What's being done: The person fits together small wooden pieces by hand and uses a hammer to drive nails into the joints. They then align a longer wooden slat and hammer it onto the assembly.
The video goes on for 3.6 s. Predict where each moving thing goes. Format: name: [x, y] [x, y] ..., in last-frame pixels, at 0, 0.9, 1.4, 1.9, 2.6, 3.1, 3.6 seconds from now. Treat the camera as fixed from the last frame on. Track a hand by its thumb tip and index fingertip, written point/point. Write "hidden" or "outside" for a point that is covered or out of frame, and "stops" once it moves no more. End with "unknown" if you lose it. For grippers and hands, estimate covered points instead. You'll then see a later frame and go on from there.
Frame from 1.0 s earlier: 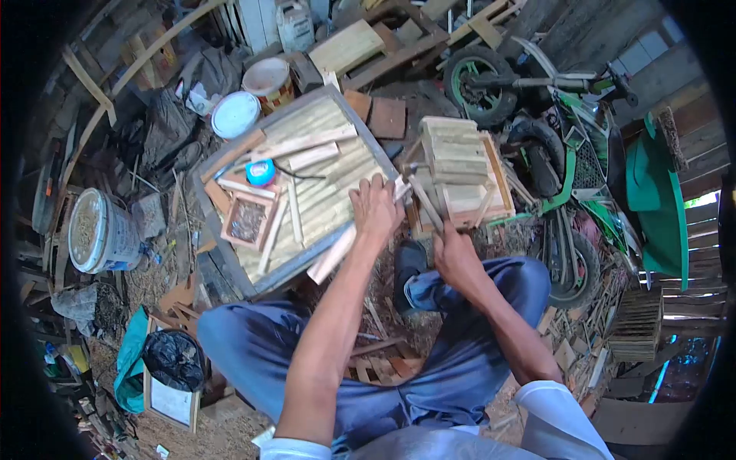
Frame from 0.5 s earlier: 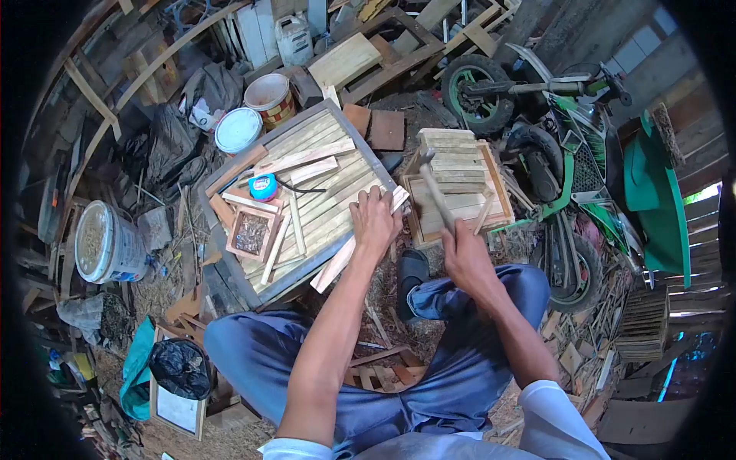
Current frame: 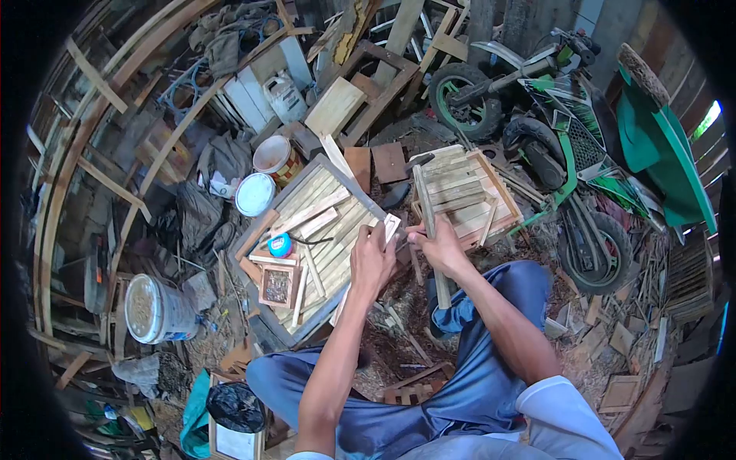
wooden-handled hammer: [427, 213] [319, 189] [305, 218] [308, 183] [354, 167] stops
L-shaped wooden slat assembly: [366, 267] [289, 296] [277, 292] [264, 290] [268, 265] [278, 268] [273, 269]
left hand: [396, 239]/[383, 226] [260, 248]/[281, 248] [249, 242]/[264, 226] [244, 244]/[259, 237] [258, 211]/[274, 196] [276, 221]/[286, 209] [274, 223]/[284, 210]
right hand: [410, 233]/[418, 227] [326, 215]/[325, 201] [325, 227]/[320, 218] [316, 219]/[318, 206] [327, 204]/[343, 197] [324, 214]/[336, 200] [325, 215]/[333, 197]

